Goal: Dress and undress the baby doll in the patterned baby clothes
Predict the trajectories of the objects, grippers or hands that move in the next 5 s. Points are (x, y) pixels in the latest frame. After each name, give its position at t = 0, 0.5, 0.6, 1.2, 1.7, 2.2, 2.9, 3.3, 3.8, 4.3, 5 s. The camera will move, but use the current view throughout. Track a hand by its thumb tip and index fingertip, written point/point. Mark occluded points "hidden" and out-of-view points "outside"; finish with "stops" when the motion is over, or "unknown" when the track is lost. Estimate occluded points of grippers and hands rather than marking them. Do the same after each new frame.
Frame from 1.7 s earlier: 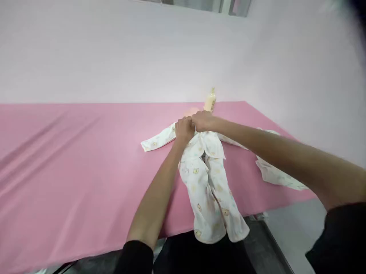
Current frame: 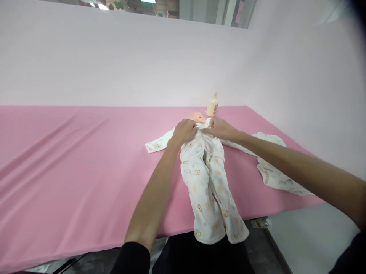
baby doll: (200, 137) (200, 137) (200, 137) (200, 137) (200, 137) (200, 137) (200, 137) (200, 137) (196, 130) (199, 132) (206, 131)
white baby shirt with yellow print: (201, 139) (200, 139) (200, 139) (202, 141) (204, 140) (203, 137) (219, 138) (176, 145) (172, 150) (172, 151) (175, 148)
left hand: (195, 128)/(192, 132) (195, 129)/(191, 132) (195, 129)/(191, 132) (199, 133)/(200, 131) (197, 136)/(195, 138) (192, 131)/(187, 132) (183, 132)/(177, 128) (176, 128)/(175, 128) (176, 138)/(171, 136) (170, 131)/(169, 133) (164, 136)/(162, 139)

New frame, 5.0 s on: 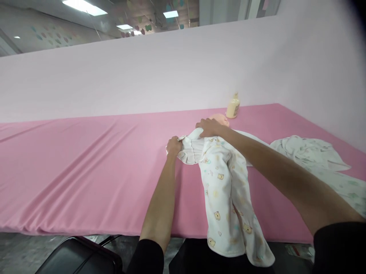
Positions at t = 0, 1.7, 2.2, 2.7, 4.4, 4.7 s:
baby doll: (220, 135) (219, 132) (222, 131) (219, 134) (245, 131) (243, 131)
white baby shirt with yellow print: (192, 151) hidden hidden (191, 152) (252, 139) (254, 140)
right hand: (201, 136)/(196, 129) (191, 135)/(190, 134) (194, 132)/(192, 128) (187, 134)/(184, 128) (288, 136)/(289, 136) (287, 136)/(282, 133)

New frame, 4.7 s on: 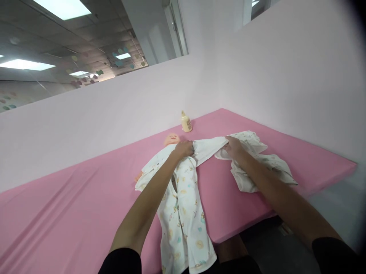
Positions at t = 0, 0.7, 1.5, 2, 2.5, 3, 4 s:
white baby shirt with yellow print: (205, 148) (208, 150) (206, 158) (210, 159) (211, 160) (211, 159) (214, 156)
left hand: (191, 153)/(192, 147) (189, 150)/(190, 146) (198, 153)/(201, 150) (198, 153)/(202, 148) (207, 150)/(207, 149) (207, 150)/(209, 148) (208, 145)/(201, 142)
right hand: (224, 138)/(221, 136) (234, 136)/(234, 136) (212, 147)/(216, 151) (224, 148)/(226, 152) (213, 147)/(221, 148) (212, 148)/(224, 150) (220, 142)/(230, 144)

